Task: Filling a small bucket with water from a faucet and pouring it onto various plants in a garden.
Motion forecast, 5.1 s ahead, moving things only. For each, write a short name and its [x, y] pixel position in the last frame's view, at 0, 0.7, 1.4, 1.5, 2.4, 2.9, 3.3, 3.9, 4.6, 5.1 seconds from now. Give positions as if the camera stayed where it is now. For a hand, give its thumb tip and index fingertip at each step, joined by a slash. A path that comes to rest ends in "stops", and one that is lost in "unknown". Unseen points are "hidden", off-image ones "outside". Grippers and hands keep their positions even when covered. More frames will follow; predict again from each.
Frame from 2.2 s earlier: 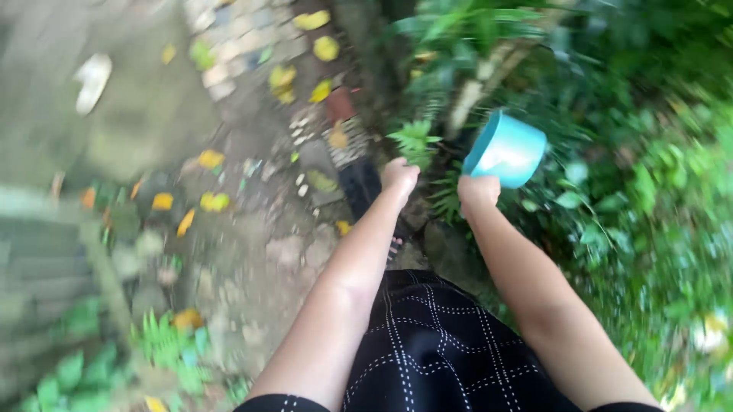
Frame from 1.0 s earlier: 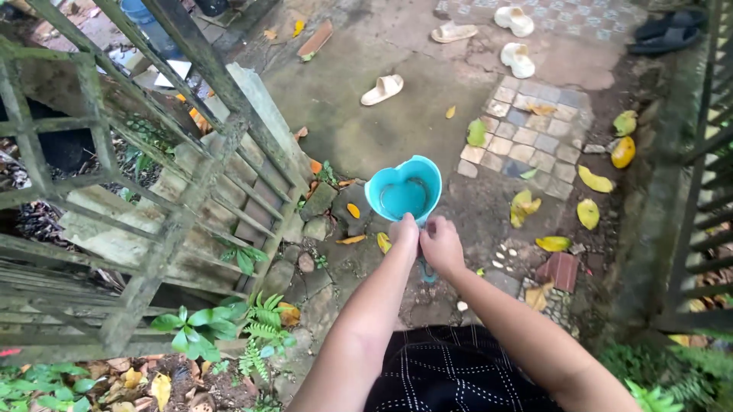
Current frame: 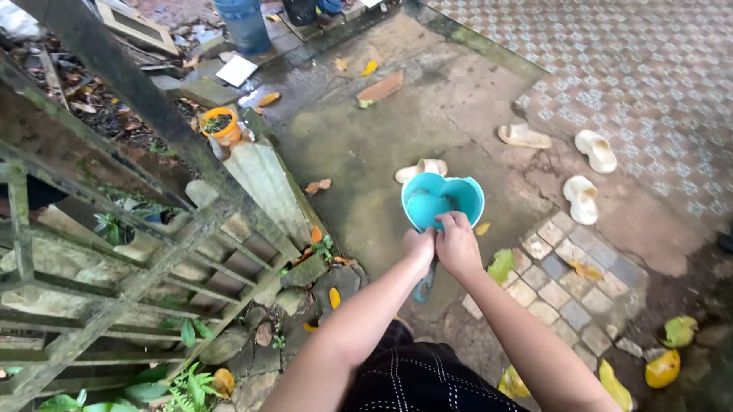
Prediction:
teal heart-shaped water dipper: [442, 203] [440, 102] [423, 39] [417, 34] outside outside outside [350, 19] [325, 87] [323, 88]
left hand: [432, 227]/[428, 233] [434, 127]/[434, 135] [419, 60]/[423, 67] [416, 56]/[418, 62] [381, 4]/[378, 14] outside outside [350, 31]/[350, 38] [327, 91]/[323, 99] [324, 93]/[320, 101]
right hand: [440, 231]/[438, 217] [441, 124]/[439, 115] [429, 53]/[425, 50] [423, 47]/[420, 43] outside outside outside [355, 25]/[352, 21] [336, 45]/[334, 35] [337, 51]/[334, 51]

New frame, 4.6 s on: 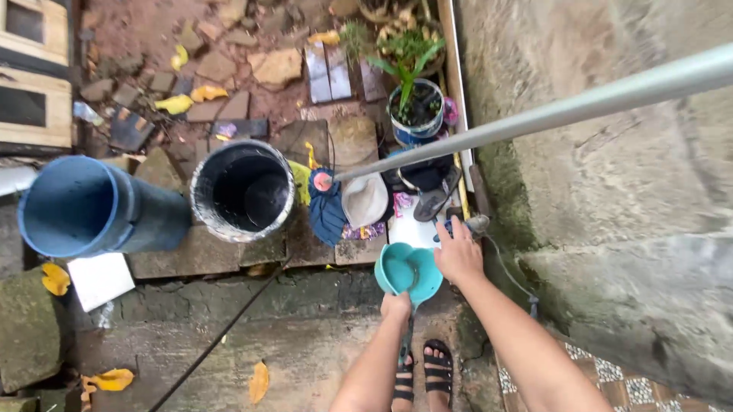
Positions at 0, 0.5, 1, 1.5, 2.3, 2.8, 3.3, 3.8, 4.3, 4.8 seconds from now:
teal heart-shaped water dipper: [409, 271] [405, 271] [406, 263] [406, 250] [393, 233] [394, 237] [399, 237] stops
blue faucet handle: [447, 230] [431, 249] [425, 248] [445, 227] [445, 227] [445, 227] [432, 213] [424, 221] [425, 224] [431, 225]
left hand: [406, 291]/[399, 292] [399, 293]/[393, 295] [402, 285]/[397, 285] [404, 275]/[403, 273] [396, 256]/[397, 256] [394, 260]/[398, 261] stops
right hand: [437, 250]/[440, 223] [436, 256]/[432, 249] [430, 261]/[422, 262] [421, 293]/[439, 281] [410, 354]/[375, 365] [417, 275]/[410, 291] [428, 226]/[431, 211] [416, 237]/[420, 222] [419, 238]/[423, 222] [425, 238]/[430, 223]

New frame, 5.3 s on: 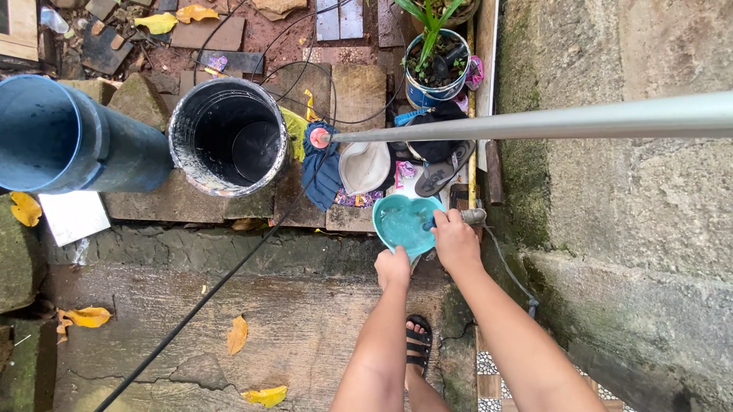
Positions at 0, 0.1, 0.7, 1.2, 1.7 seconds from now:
teal heart-shaped water dipper: [408, 224] [409, 224] [411, 227] [418, 230] [441, 227]
blue faucet handle: [440, 220] [441, 219] [445, 223] [465, 218] [485, 213]
left hand: [398, 247]/[400, 256] [399, 247]/[403, 257] [402, 249]/[405, 260] [406, 252]/[403, 257] [427, 245]/[424, 252]
right hand: [431, 230]/[438, 216] [433, 230]/[439, 216] [433, 228]/[448, 218] [445, 208]/[456, 216] [448, 258]/[451, 256]

